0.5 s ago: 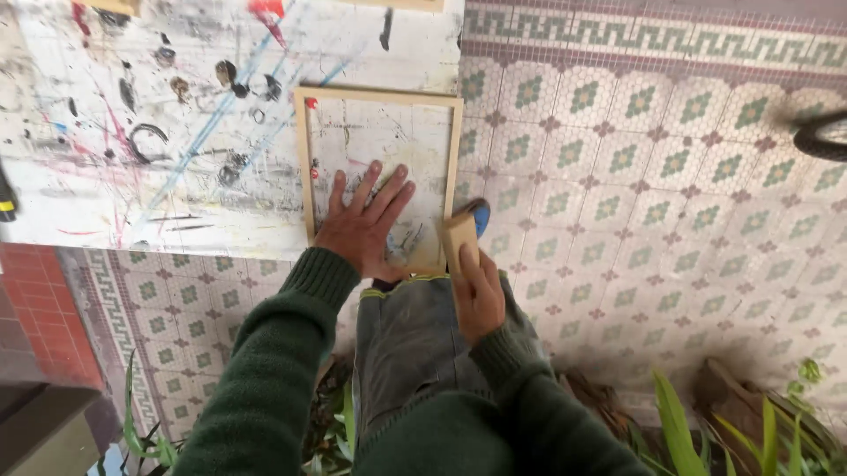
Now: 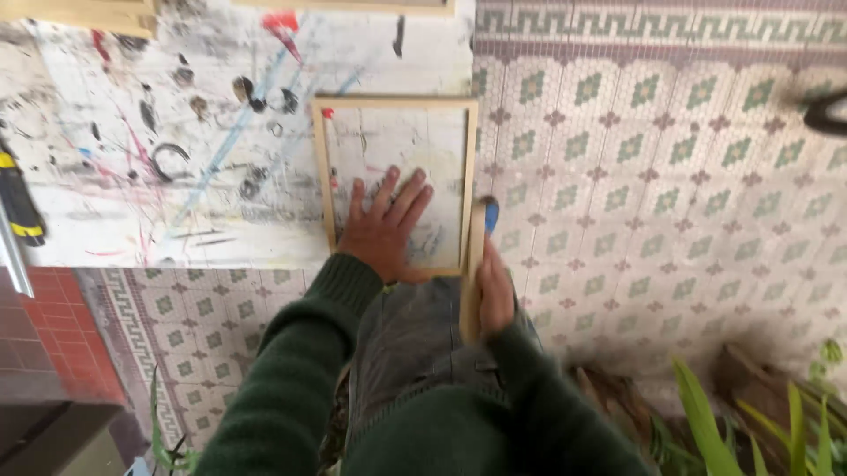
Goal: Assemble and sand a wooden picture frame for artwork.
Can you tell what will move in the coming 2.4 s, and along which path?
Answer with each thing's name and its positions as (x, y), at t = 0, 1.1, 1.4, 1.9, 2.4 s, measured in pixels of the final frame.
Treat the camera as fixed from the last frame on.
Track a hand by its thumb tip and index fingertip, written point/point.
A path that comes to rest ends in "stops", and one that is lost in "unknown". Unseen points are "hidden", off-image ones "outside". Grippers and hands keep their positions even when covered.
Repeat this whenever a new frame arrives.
light wooden picture frame: (396, 186) (396, 186) (396, 186) (401, 190) (412, 202)
wooden sanding block: (472, 271) (475, 173) (481, 283) (526, 433) (533, 400)
left hand: (428, 282)/(424, 187) (429, 283)/(431, 187) (431, 284)/(438, 186) (343, 212)/(346, 200) (425, 265)/(422, 258)
right hand: (486, 251)/(485, 216) (473, 203)/(476, 167) (485, 300)/(482, 276) (524, 432)/(548, 412) (531, 399)/(556, 376)

